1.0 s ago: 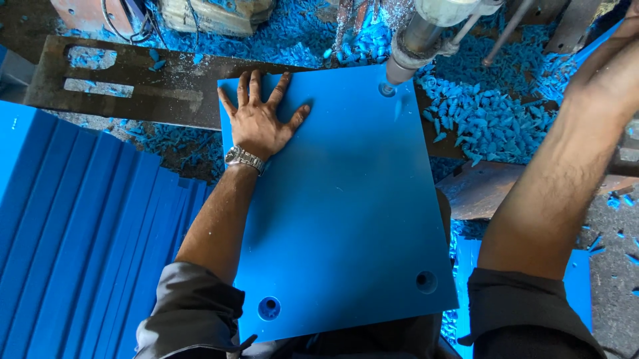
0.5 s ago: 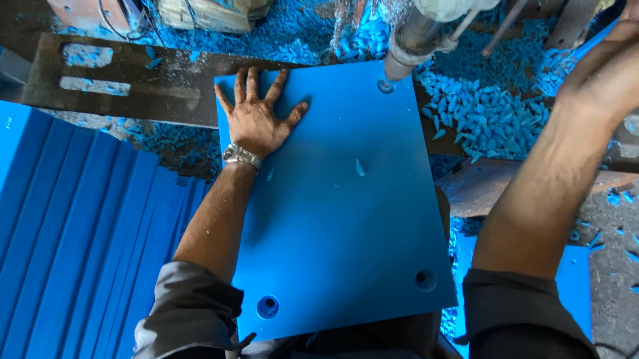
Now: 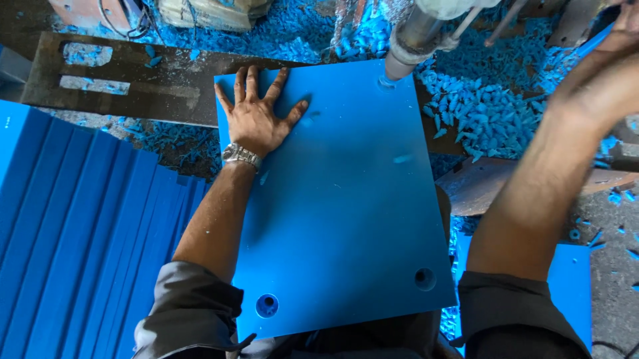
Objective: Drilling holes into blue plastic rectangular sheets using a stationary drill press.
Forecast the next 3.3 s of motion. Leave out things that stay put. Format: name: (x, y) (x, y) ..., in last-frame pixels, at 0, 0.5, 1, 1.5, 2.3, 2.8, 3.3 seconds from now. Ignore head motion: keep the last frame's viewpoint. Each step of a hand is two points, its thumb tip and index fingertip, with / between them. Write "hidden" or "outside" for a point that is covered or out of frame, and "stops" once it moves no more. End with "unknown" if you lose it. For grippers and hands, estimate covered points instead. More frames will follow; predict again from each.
drill press metal feed handle: (506, 21) (508, 17) (508, 16) (507, 15) (518, 2) hidden hidden
right hand: outside outside/(617, 45) outside/(611, 49) outside/(610, 48) outside/(613, 44) unknown

